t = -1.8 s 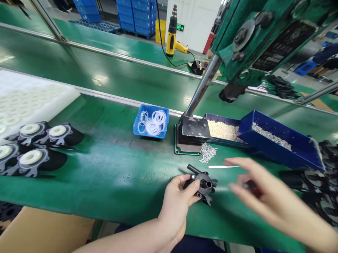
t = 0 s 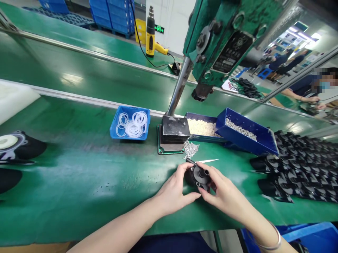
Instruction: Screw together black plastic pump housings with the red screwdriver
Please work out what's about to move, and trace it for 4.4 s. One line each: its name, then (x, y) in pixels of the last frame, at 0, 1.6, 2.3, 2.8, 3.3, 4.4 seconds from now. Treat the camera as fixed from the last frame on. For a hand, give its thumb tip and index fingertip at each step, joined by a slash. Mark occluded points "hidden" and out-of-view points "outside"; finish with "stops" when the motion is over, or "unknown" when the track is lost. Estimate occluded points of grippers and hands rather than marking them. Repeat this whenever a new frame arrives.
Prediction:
black plastic pump housing: (199, 176) (181, 172) (179, 171) (189, 187) (199, 203) (201, 212)
red-handled screwdriver: (213, 186) hidden (208, 199) (230, 179) (231, 181) (227, 178)
left hand: (199, 198)/(193, 167) (200, 190)/(171, 148) (196, 188)/(172, 148) (199, 208)/(189, 162) (200, 222)/(202, 184) (201, 252)/(198, 183)

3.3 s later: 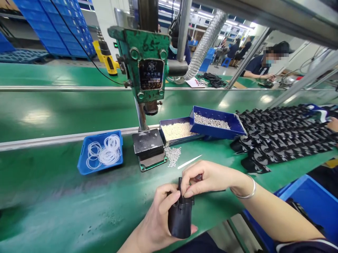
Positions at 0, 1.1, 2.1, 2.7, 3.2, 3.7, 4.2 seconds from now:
black plastic pump housing: (181, 214) (183, 223) (187, 231) (185, 226) (176, 198) (165, 198) (164, 187)
red-handled screwdriver: (203, 181) (197, 180) (202, 190) (209, 159) (196, 153) (209, 145) (210, 147)
left hand: (191, 230)/(177, 195) outside/(175, 194) outside/(183, 209) outside/(182, 201) (178, 204)/(178, 190) (165, 214)/(161, 198) (157, 200)/(158, 197)
right hand: (189, 200)/(183, 196) (192, 204)/(185, 203) (197, 214)/(191, 214) (194, 163)/(195, 165) (193, 145)/(193, 140) (198, 154)/(194, 152) (183, 181)/(183, 182)

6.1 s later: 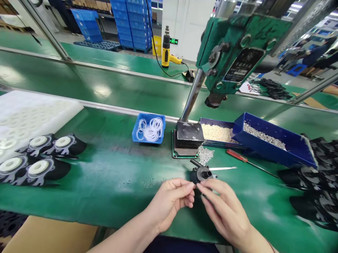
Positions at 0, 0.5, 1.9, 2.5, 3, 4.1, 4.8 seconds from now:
left hand: (195, 184)/(192, 193) (196, 166)/(191, 170) (187, 166)/(191, 167) (188, 166)/(191, 168) (187, 167)/(190, 168) (196, 173)/(196, 170) (200, 172)/(199, 171)
right hand: (209, 198)/(201, 187) (204, 178)/(198, 171) (206, 179)/(201, 172) (205, 179)/(201, 173) (206, 180)/(202, 174) (248, 147)/(240, 141) (266, 128)/(267, 129)

